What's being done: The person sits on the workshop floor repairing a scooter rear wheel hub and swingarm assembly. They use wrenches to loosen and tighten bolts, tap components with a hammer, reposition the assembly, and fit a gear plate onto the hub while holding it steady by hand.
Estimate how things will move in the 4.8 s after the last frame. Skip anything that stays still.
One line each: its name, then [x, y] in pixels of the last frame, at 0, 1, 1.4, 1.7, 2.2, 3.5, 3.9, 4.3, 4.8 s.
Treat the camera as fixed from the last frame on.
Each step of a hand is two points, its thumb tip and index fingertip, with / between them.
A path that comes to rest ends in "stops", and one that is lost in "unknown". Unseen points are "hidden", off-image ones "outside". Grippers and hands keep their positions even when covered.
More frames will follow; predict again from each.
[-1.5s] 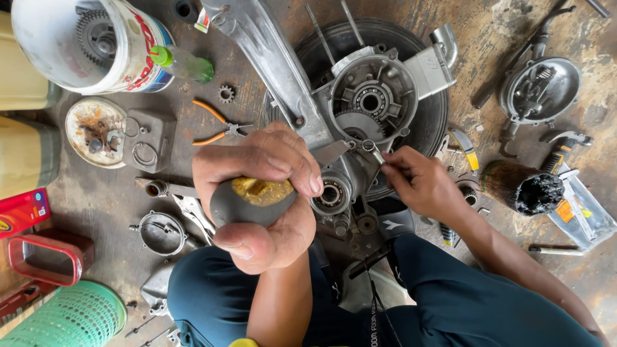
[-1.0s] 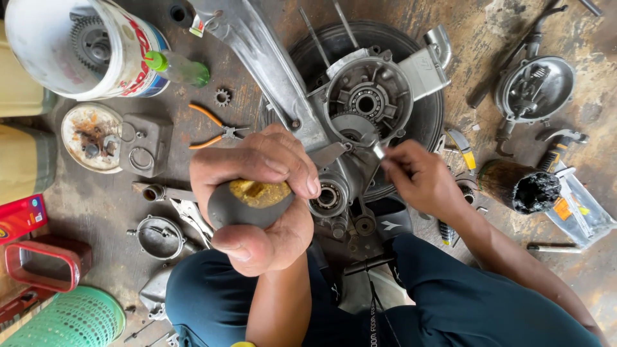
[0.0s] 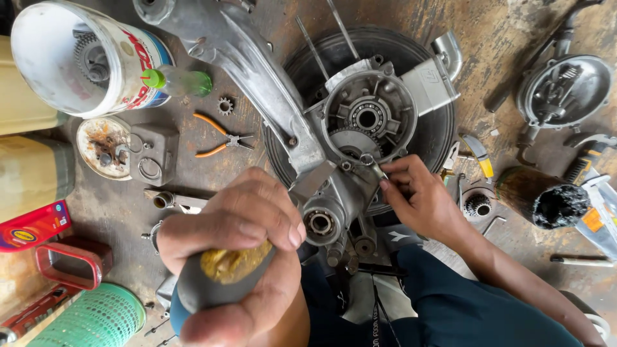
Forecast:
large flat screwdriver with grey and yellow handle: [229, 270] [271, 231] [256, 246] [258, 246] [255, 236] [305, 237] [316, 243] [316, 248] [313, 253]
silver combination wrench: [380, 173] [378, 165] [379, 161] [371, 165] [379, 156] [413, 125] [413, 131] [412, 132] [407, 136]
left hand: [201, 342]/[242, 242] [305, 252]/[281, 212] [304, 267]/[267, 221] [301, 269]/[268, 224] [223, 301]/[264, 209] [300, 290]/[308, 213] [319, 302]/[324, 215] [316, 310]/[326, 219] [311, 317]/[325, 221]
right hand: [387, 185]/[388, 170] [386, 183]/[385, 168] [385, 179]/[388, 165] [383, 183]/[378, 176] [383, 174]/[379, 143] [413, 116]/[431, 105] [412, 127]/[435, 114] [412, 125]/[434, 112] [407, 129]/[425, 117]

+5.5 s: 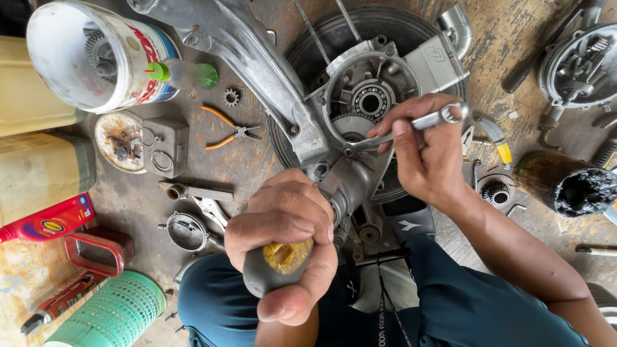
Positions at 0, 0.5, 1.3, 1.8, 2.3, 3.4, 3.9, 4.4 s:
large flat screwdriver with grey and yellow handle: [280, 262] [271, 259] [273, 249] [273, 243] [218, 336] outside [249, 301] [285, 288]
silver combination wrench: [405, 129] [380, 138] [345, 153] [344, 153] [348, 149] [356, 149] [360, 145] [363, 146]
left hand: [273, 325]/[297, 229] [259, 319]/[286, 227] [264, 309]/[289, 222] [262, 298]/[287, 212] [258, 311]/[217, 307] [251, 327]/[204, 320] outside/[268, 263] outside/[297, 247]
right hand: [396, 122]/[414, 111] [383, 152]/[367, 146] [359, 157]/[342, 137] [359, 159]/[343, 139] [355, 154]/[347, 137] [358, 154]/[356, 141] [364, 156]/[359, 144] [364, 156]/[361, 144]

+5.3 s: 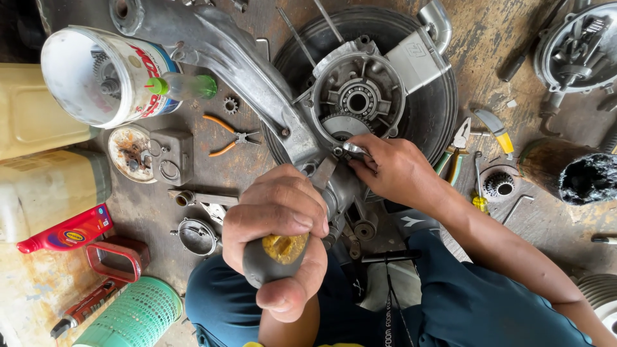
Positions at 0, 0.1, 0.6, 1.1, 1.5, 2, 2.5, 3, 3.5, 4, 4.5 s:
large flat screwdriver with grey and yellow handle: [278, 254] [281, 253] [270, 257] [262, 265] [246, 277] [238, 270] [232, 279] [215, 292] [208, 289] [211, 290] [229, 282]
silver combination wrench: [358, 151] [358, 151] [358, 152] [446, 125] [375, 88] [360, 96] [387, 124] [331, 101] [323, 104] [337, 110] [353, 114]
left hand: [270, 311]/[295, 224] [272, 307]/[299, 222] [254, 318]/[282, 228] [246, 327]/[274, 235] [229, 339]/[263, 242] [220, 333]/[254, 236] [218, 342]/[251, 244] outside/[236, 256] [195, 346]/[234, 253] outside/[236, 251] [234, 335]/[249, 244]
right hand: [357, 165]/[351, 143] [357, 165]/[352, 143] [359, 164]/[356, 144] [444, 107]/[421, 112] [385, 49]/[371, 49] [370, 56]/[355, 56] [407, 98]/[387, 90] [329, 66]/[320, 65] [314, 71]/[309, 72] [341, 77]/[336, 73] [360, 82]/[358, 80]

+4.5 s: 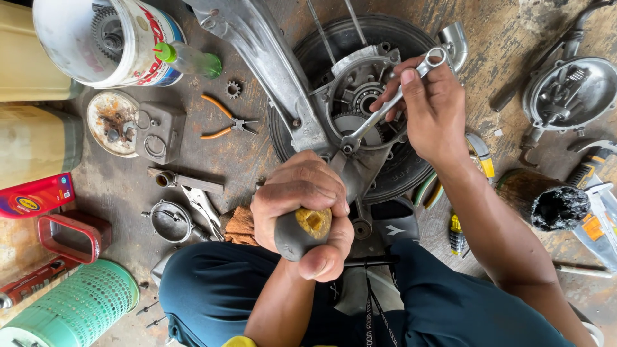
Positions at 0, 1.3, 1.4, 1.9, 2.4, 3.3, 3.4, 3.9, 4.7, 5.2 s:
large flat screwdriver with grey and yellow handle: [304, 229] [308, 220] [310, 227] [318, 234] [292, 239] [284, 231] [283, 230] [280, 220] [280, 228] [281, 228]
silver combination wrench: [390, 104] [426, 107] [451, 94] [390, 91] [358, 91] [343, 98] [342, 108] [343, 98] stops
left hand: [317, 277]/[317, 198] [318, 262]/[316, 191] [324, 272]/[318, 196] [325, 273]/[312, 217] [296, 263]/[306, 216] [300, 251]/[302, 208] [296, 249]/[302, 206] [290, 236]/[298, 198] [288, 246]/[298, 205] [296, 237]/[299, 206]
right hand: [405, 74]/[401, 73] [462, 81]/[466, 62] [488, 61]/[528, 31] [399, 56]/[423, 15] [361, 57]/[363, 8] [340, 61]/[344, 51] [336, 78]/[344, 63] [358, 137]/[353, 103] [352, 151]/[348, 106] [351, 145]/[349, 110]

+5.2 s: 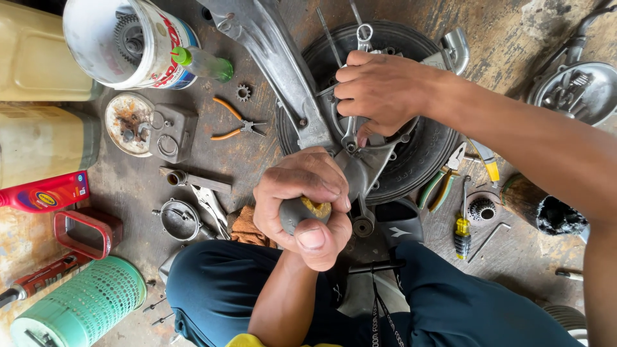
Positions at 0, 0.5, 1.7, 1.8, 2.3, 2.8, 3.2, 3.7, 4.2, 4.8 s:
large flat screwdriver with grey and yellow handle: [306, 211] [307, 212] [323, 224] [323, 227] [327, 220] [328, 217] [334, 218] [332, 218] [332, 219] [351, 217]
silver combination wrench: [356, 101] [357, 103] [376, 112] [375, 113] [380, 107] [395, 127] [400, 150] [395, 153] [401, 149] [431, 135]
left hand: [320, 219]/[321, 192] [322, 210]/[319, 192] [333, 230]/[332, 201] [334, 236]/[332, 202] [339, 229]/[337, 198] [334, 239]/[348, 195] [337, 237]/[351, 195] [339, 235]/[352, 193] [339, 235]/[352, 195] [353, 248]/[358, 197]
right hand: [364, 145]/[364, 111] [359, 134]/[366, 109] [373, 135]/[384, 116] [378, 128]/[383, 113] [373, 146]/[388, 113] [401, 130]/[402, 114] [408, 153]/[414, 152] [402, 157]/[406, 156] [409, 157]/[410, 149] [430, 142]/[427, 124]

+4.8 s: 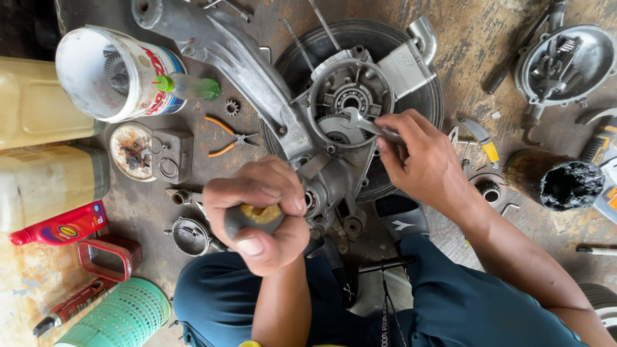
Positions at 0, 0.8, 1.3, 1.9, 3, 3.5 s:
large flat screwdriver with grey and yellow handle: [255, 217] [256, 202] [253, 210] [243, 200] [255, 198] [260, 212]
silver combination wrench: [380, 131] [380, 137] [376, 137] [349, 148] [349, 159] [371, 147]
left hand: [248, 244]/[271, 198] [242, 226]/[254, 190] [244, 228]/[252, 194] [242, 216]/[252, 182] [262, 204]/[267, 180] [245, 231]/[261, 198]
right hand: [381, 137]/[374, 121] [381, 146]/[378, 129] [380, 145]/[380, 131] [341, 161]/[352, 134] [345, 171]/[348, 141] [367, 158]/[363, 145]

